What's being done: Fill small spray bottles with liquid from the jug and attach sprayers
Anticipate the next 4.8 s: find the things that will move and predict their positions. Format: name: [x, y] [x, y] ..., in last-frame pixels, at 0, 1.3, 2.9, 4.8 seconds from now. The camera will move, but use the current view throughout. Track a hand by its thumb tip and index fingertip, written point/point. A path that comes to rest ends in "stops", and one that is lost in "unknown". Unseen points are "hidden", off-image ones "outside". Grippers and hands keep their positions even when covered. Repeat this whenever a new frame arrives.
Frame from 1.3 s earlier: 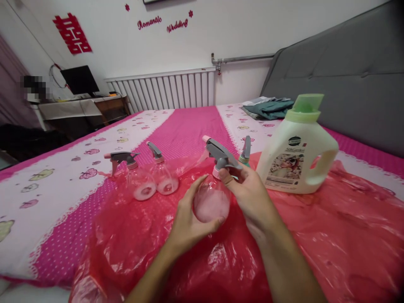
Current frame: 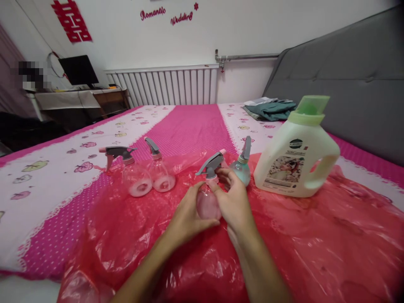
clear pink spray bottle: [209, 202] [199, 202] [171, 204] [166, 200]
gray and pink trigger sprayer: [211, 165] [189, 169] [171, 169] hidden
left hand: [219, 221]/[209, 184] [206, 183]/[182, 154] [177, 179]/[169, 164] unknown
right hand: [209, 177]/[212, 171] [194, 213]/[197, 184] [170, 206]/[181, 184] [151, 213]/[175, 179]

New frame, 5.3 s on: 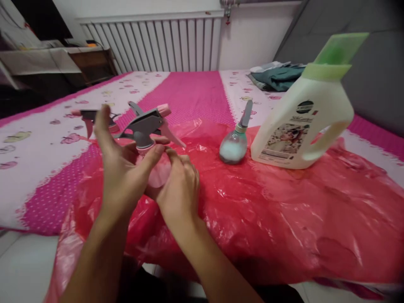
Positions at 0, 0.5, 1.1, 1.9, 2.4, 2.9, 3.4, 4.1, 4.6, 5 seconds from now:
clear pink spray bottle: [158, 171] [159, 173] [167, 171] [167, 173] [167, 172] [165, 174] [167, 174] stops
gray and pink trigger sprayer: [146, 126] [142, 136] [154, 127] [145, 127] [156, 131] [140, 133] [154, 136] [143, 141] [143, 140] [139, 140]
left hand: [167, 146]/[126, 109] [148, 147]/[151, 147] [166, 147]/[156, 139] [163, 151]/[151, 140] [168, 154]/[162, 143] [168, 152]/[153, 149] [153, 148]/[157, 133] [162, 152]/[157, 139] [168, 154]/[164, 144] [163, 149]/[162, 140]
right hand: [145, 178]/[162, 148] [142, 188]/[161, 151] [151, 181]/[171, 150] [152, 183]/[167, 152] [155, 182]/[170, 153] [151, 182]/[166, 153] [154, 181]/[168, 152] [153, 181]/[171, 152] [154, 180]/[173, 152] [152, 183]/[168, 153]

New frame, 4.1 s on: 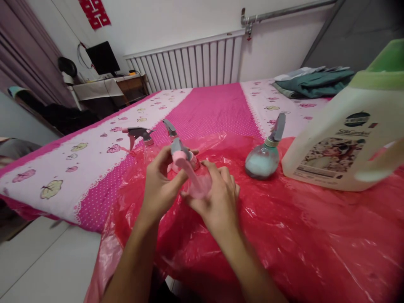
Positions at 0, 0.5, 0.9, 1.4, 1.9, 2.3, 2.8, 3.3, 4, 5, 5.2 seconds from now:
gray and pink trigger sprayer: [180, 154] [180, 153] [177, 153] [181, 145] [178, 146] [181, 139] [176, 147] [190, 135] [193, 140] [201, 139] [199, 141]
left hand: [196, 165]/[192, 152] [202, 166]/[197, 156] [198, 162]/[196, 153] [192, 157]/[197, 152] [200, 161]/[206, 155] [198, 156]/[200, 150] [201, 156]/[205, 153] [195, 156]/[192, 152] [208, 164]/[196, 156] [201, 159]/[205, 151] [212, 159]/[202, 151]

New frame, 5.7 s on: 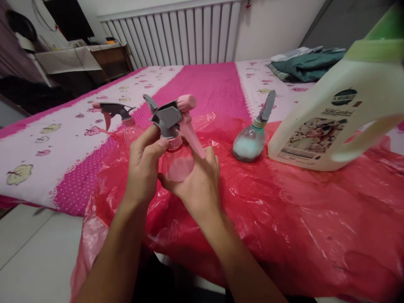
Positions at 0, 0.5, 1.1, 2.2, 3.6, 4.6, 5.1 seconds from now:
gray and pink trigger sprayer: [170, 117] [166, 123] [164, 121] [162, 130] [165, 127] [172, 117] [161, 121]
left hand: [174, 135]/[180, 126] [178, 137]/[177, 127] [180, 143]/[182, 127] [182, 144]/[182, 136] [186, 143]/[175, 140] [173, 131]/[180, 129] [187, 137]/[184, 135]

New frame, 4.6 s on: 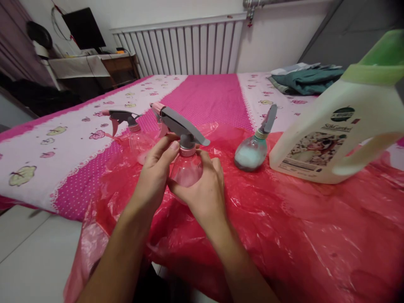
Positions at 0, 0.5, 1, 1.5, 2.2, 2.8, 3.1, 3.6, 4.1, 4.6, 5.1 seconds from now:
clear pink spray bottle: [187, 169] [186, 171] [186, 173] [185, 172] [181, 177] stops
gray and pink trigger sprayer: [180, 127] [170, 131] [166, 135] [154, 133] [162, 139] [163, 130] [165, 130] [179, 127] [175, 133] [175, 129] [175, 128]
left hand: [180, 141]/[186, 138] [194, 147]/[190, 144] [186, 145]/[192, 149] [178, 140]/[184, 141] [178, 152]/[186, 156] [181, 144]/[185, 148] [183, 146]/[173, 144] [180, 149]/[175, 143] [184, 151]/[183, 142] [183, 147]/[189, 146] [180, 146]/[179, 141]
right hand: [170, 179]/[191, 151] [170, 178]/[191, 151] [175, 178]/[191, 151] [174, 179]/[190, 152] [169, 183]/[186, 153] [166, 181]/[183, 150] [165, 181]/[184, 151] [167, 182]/[185, 152] [163, 185]/[182, 156] [165, 184]/[185, 151] [164, 184]/[183, 153]

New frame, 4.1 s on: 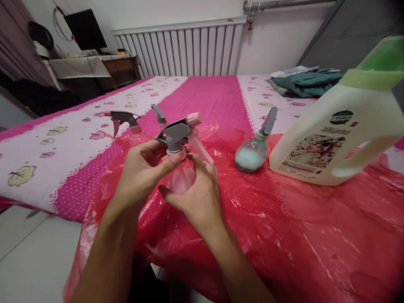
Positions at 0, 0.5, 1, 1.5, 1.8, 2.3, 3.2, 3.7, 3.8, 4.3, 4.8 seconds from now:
clear pink spray bottle: [180, 175] [182, 175] [182, 174] [183, 176] [173, 180] [174, 182] [179, 181] [177, 179] stops
gray and pink trigger sprayer: [177, 134] [177, 131] [177, 129] [180, 133] [164, 138] [165, 139] [164, 136] [161, 141] [170, 137] stops
left hand: [186, 152]/[184, 143] [184, 148]/[191, 147] [181, 147]/[181, 142] [191, 144]/[195, 148] [165, 152]/[177, 147] [183, 157]/[190, 156] [200, 152]/[192, 148] [181, 161]/[178, 151] [189, 158]/[182, 148] [182, 157]/[178, 154] [191, 147]/[193, 147]
right hand: [163, 185]/[182, 157] [166, 185]/[186, 152] [165, 185]/[184, 154] [166, 185]/[185, 154] [156, 194]/[175, 155] [155, 198]/[172, 151] [162, 192]/[175, 156] unknown

